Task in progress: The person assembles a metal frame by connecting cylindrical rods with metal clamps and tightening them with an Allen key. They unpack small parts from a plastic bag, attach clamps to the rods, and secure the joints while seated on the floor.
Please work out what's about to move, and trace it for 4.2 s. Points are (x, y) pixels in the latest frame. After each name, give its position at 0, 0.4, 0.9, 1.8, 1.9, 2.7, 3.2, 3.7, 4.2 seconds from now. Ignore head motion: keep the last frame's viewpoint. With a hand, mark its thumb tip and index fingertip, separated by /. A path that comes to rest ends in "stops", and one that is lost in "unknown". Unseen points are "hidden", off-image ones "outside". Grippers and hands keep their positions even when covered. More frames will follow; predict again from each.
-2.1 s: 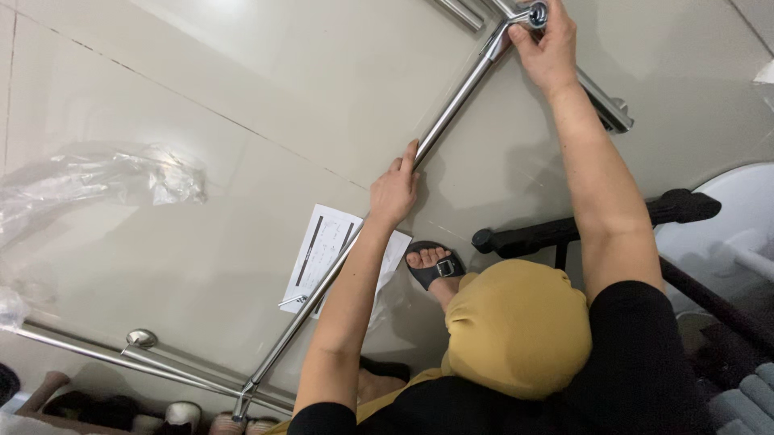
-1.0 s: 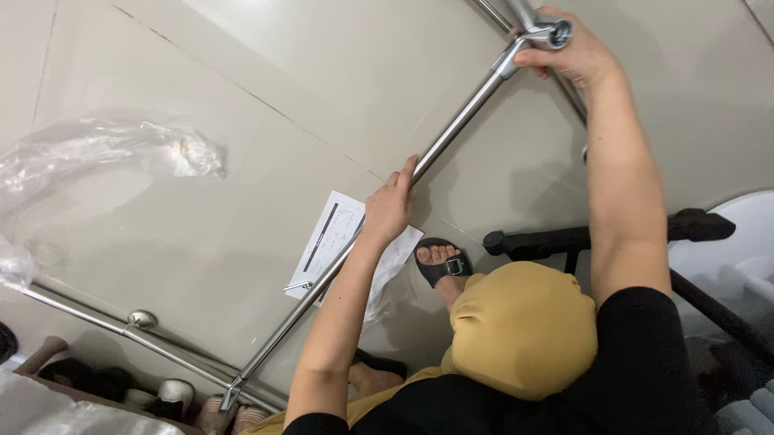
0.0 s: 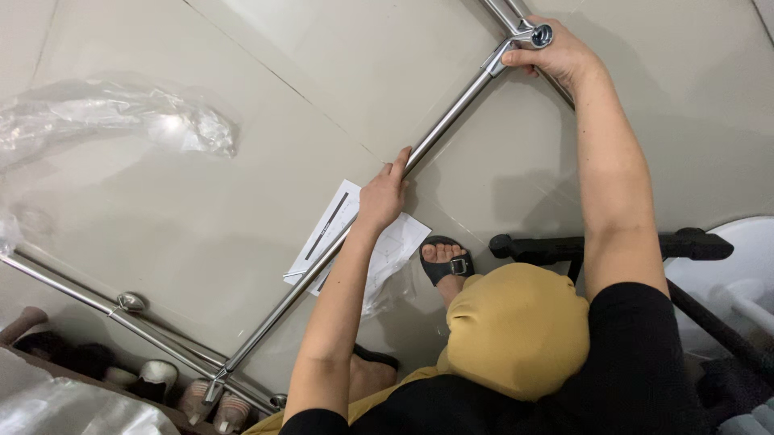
chrome tube frame with clamps and feet: (373, 208) (377, 202) (387, 198) (391, 202) (390, 202) (396, 202) (397, 201) (410, 207) (359, 240)
left hand: (405, 184)/(407, 147) (411, 182)/(412, 144) (415, 181)/(413, 146) (420, 185)/(417, 156) (420, 185)/(417, 155) (414, 191)/(415, 164) (414, 190)/(413, 163) (264, 276)/(263, 249) (171, 370)/(167, 362)
right hand: (503, 63)/(514, 48) (505, 63)/(513, 44) (539, 57)/(559, 29) (527, 55)/(513, 62) (528, 54)/(512, 62) (551, 44)/(537, 48) (545, 40)/(527, 48) (569, 70)/(551, 73) (462, 172)/(463, 167)

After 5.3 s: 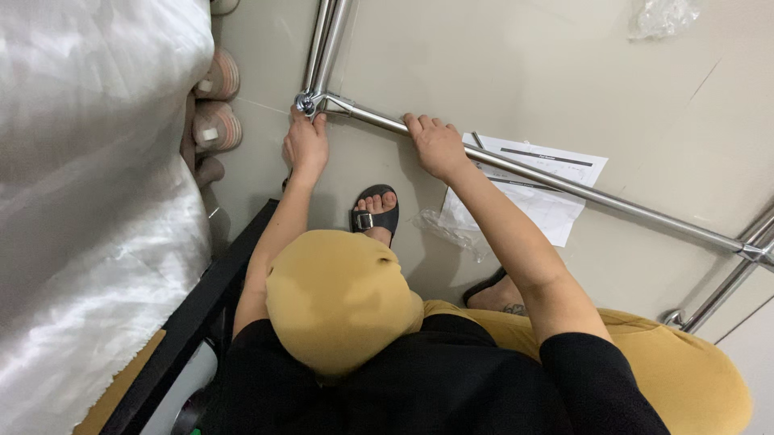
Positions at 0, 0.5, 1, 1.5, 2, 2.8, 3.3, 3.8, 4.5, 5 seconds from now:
chrome tube frame with clamps and feet: (532, 174) (553, 176) (569, 170) (566, 183) (578, 178) (614, 187) (617, 189) (615, 190) (613, 179) (592, 173)
left hand: (322, 115)/(299, 107) (330, 114)/(298, 102) (312, 102)/(282, 88) (314, 108)/(300, 101) (301, 98)/(282, 82) (355, 107)/(339, 87) (359, 104)/(349, 87) (363, 110)/(352, 94) (380, 97)/(385, 84) (371, 99)/(370, 98)
right hand: (426, 142)/(409, 117) (433, 140)/(421, 116) (457, 160)/(468, 129) (544, 184)/(546, 179) (549, 178)/(550, 173) (582, 185)/(583, 180) (580, 181)/(585, 172) (575, 185)/(585, 175) (522, 157)/(545, 120) (405, 114)/(408, 81)

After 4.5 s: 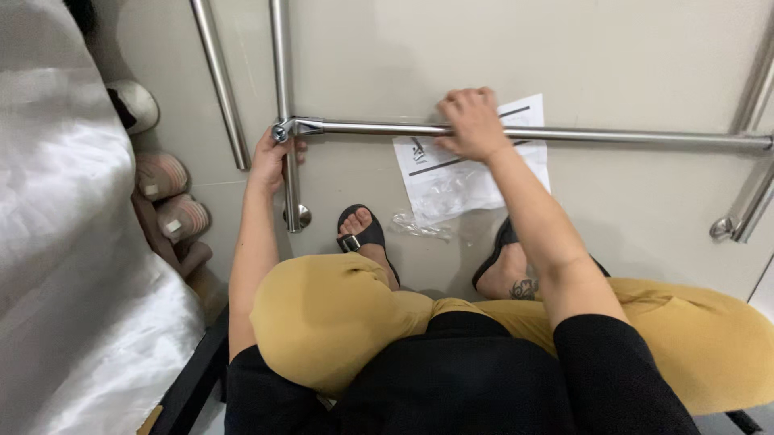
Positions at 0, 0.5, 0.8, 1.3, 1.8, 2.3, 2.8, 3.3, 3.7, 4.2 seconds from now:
chrome tube frame with clamps and feet: (526, 133) (507, 134) (490, 132) (494, 132) (501, 134) (504, 131) (503, 133) (509, 133) (516, 136) (506, 135)
small Allen key: (416, 144) (416, 144) (416, 144) (416, 144) (416, 144) (416, 144) (416, 144) (416, 144) (412, 151) (394, 160)
left hand: (292, 140)/(292, 127) (290, 143)/(291, 142) (285, 142)/(279, 138) (281, 141)/(271, 116) (287, 139)/(279, 113) (303, 141)/(277, 104) (317, 141)/(286, 115) (313, 133)/(287, 115) (310, 128)/(287, 114) (305, 127)/(281, 113)
right hand: (436, 145)/(440, 105) (317, 147)/(307, 117) (314, 137)/(310, 116) (314, 138)/(312, 118) (316, 139)/(312, 117) (327, 133)/(311, 115) (323, 135)/(310, 115) (436, 127)/(436, 123) (427, 171)/(412, 164) (402, 182)/(397, 174)

